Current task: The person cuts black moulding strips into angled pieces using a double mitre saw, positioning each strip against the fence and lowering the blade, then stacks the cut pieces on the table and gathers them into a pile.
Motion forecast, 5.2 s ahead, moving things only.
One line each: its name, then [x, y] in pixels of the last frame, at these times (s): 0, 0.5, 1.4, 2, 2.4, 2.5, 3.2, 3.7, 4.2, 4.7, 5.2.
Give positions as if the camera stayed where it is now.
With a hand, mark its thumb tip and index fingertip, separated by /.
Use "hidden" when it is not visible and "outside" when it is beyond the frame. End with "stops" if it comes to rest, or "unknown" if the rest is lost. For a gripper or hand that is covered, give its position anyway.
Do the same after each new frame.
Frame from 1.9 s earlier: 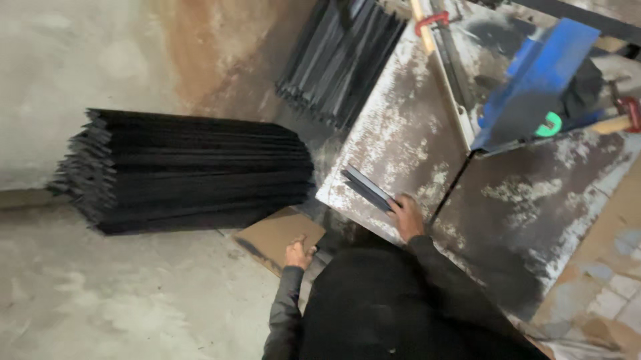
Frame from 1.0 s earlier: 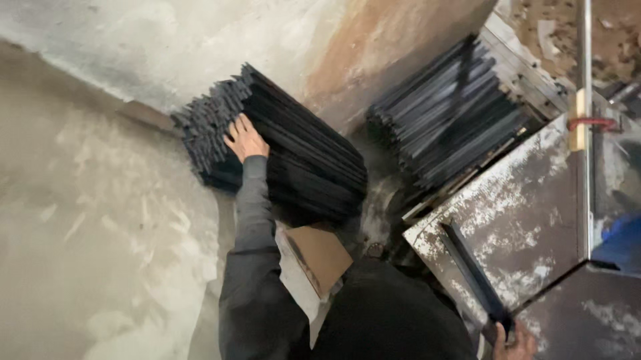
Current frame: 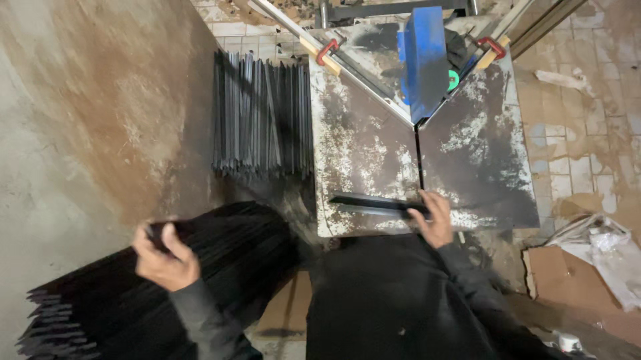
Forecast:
long black moulding strip: [155, 236] [215, 167] [449, 179] [447, 178] [450, 171] [449, 170] [447, 174] stops
short mitred black moulding piece: [379, 202] [389, 202] [389, 202] [389, 202] [389, 202] [389, 202] [382, 200] [379, 201] [366, 139] [363, 146] [346, 129]
left hand: [159, 230]/[147, 230] [34, 202]/[20, 198] [379, 124]/[364, 98] [389, 139]/[371, 113] [382, 138]/[368, 108] [381, 138]/[368, 109] [360, 214]/[364, 201] [359, 205]/[361, 200] [355, 148]/[359, 140] [358, 147]/[361, 143] [333, 153]/[327, 148]
right hand: [410, 212]/[421, 192] [349, 198]/[386, 156] [462, 199]/[464, 185] [469, 201]/[469, 188] [460, 186]/[458, 174] [457, 183]/[456, 171] stops

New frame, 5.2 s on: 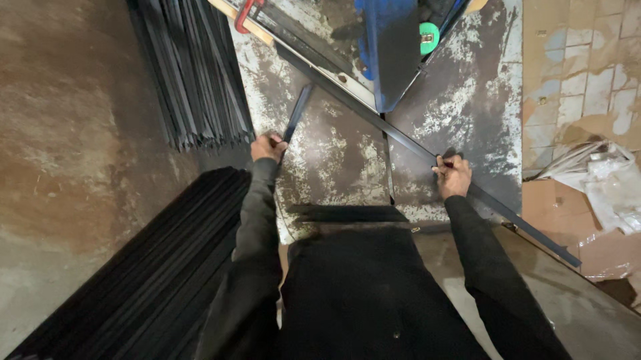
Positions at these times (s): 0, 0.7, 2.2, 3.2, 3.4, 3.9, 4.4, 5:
long black moulding strip: [421, 151] [420, 151] [426, 148] [431, 142] [432, 142] [436, 143] [438, 152] [427, 164]
short mitred black moulding piece: [292, 122] [273, 128] [335, 104] [335, 99] [337, 98] [339, 97] [352, 111] [344, 116]
left hand: [287, 141]/[279, 138] [278, 134]/[271, 132] [335, 93]/[303, 77] [342, 91]/[309, 75] [344, 91]/[313, 74] [345, 91]/[316, 75] [342, 91]/[332, 87] [327, 103]/[305, 90]
right hand: [430, 164]/[434, 156] [431, 164]/[434, 158] [440, 159]/[448, 158] [441, 164]/[449, 157] [443, 160]/[456, 159] [445, 165]/[449, 155] [451, 169]/[453, 163] [439, 174]/[439, 170]

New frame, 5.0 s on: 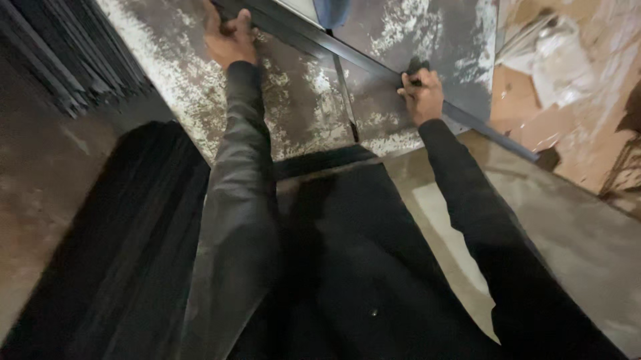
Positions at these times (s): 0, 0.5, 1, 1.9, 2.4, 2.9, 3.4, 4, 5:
long black moulding strip: [386, 75] [380, 77] [378, 76] [380, 77] [379, 77] [379, 76] [379, 71] [391, 60] [429, 37]
short mitred black moulding piece: [270, 27] [262, 31] [261, 30] [267, 34] [267, 34] [269, 34] [273, 26] outside outside
left hand: [242, 10]/outside [233, 19]/[193, 1] [235, 20]/[194, 2] [235, 20]/[198, 4] [237, 21]/[202, 4] [239, 19]/[208, 3] [246, 11]/outside outside [277, 0]/outside
right hand: [400, 85]/[401, 80] [397, 83]/[403, 93] [397, 87]/[398, 84] [398, 85]/[402, 86] [400, 86]/[402, 88] [400, 86]/[402, 85] [403, 82]/[412, 87] [412, 84]/[415, 68] [447, 83]/[448, 66]

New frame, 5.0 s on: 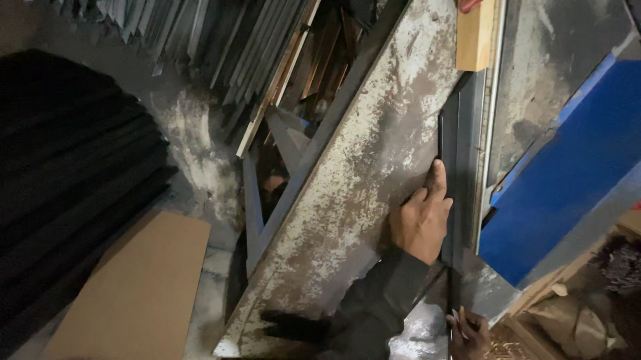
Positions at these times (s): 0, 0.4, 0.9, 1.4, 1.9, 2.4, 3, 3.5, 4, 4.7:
long black moulding strip: [457, 270] [454, 274] [451, 276] [424, 277] [427, 286] [427, 286] [411, 266] [497, 318] [484, 265] [473, 243]
short mitred black moulding piece: [450, 175] [447, 174] [442, 178] [418, 198] [390, 171] [383, 172] [405, 180] [409, 157] [401, 157] [397, 156]
left hand: [449, 200]/[438, 161] [446, 201]/[437, 162] [444, 201]/[434, 161] [419, 198]/[405, 158] [397, 182]/[379, 135] [392, 178]/[377, 130] [407, 182]/[392, 141] [416, 188]/[403, 150] [407, 189]/[405, 186] [410, 194]/[405, 189]
right hand: [449, 312]/[459, 303] [447, 314]/[457, 304] [444, 314]/[455, 304] [439, 319]/[438, 308] [419, 308]/[426, 304] [420, 305]/[421, 306] [413, 300]/[422, 293] [436, 228]/[458, 214] [419, 129]/[440, 104] [420, 129]/[442, 114]

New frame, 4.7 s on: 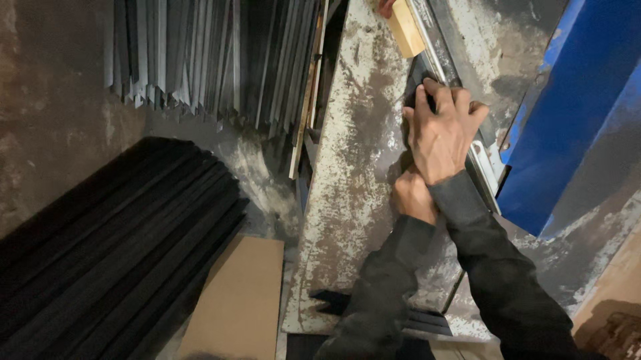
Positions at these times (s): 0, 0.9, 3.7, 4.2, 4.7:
long black moulding strip: [481, 200] [488, 215] stops
short mitred black moulding piece: [413, 140] [396, 203] [379, 193] stops
left hand: [433, 172]/[428, 169] [399, 218]/[385, 193] unknown
right hand: [407, 112]/[420, 92] [383, 118]/[414, 90] [370, 140]/[392, 111] stops

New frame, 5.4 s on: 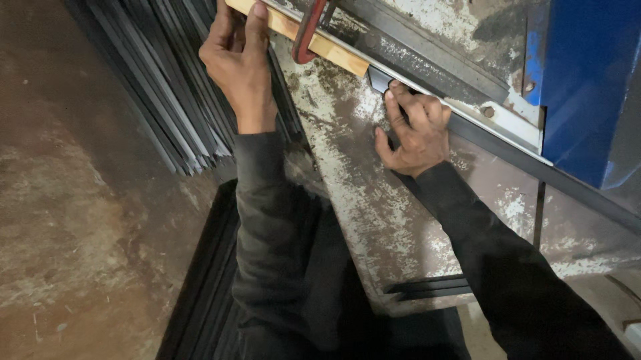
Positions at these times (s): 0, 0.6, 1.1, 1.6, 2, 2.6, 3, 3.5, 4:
left hand: [256, 16]/outside [256, 17]/outside [252, 13]/[251, 5] [250, 12]/[257, 11] [255, 16]/[255, 12] [260, 23]/[257, 16] [238, 12]/[248, 7] [247, 14]/[250, 22] [245, 14]/[250, 14]

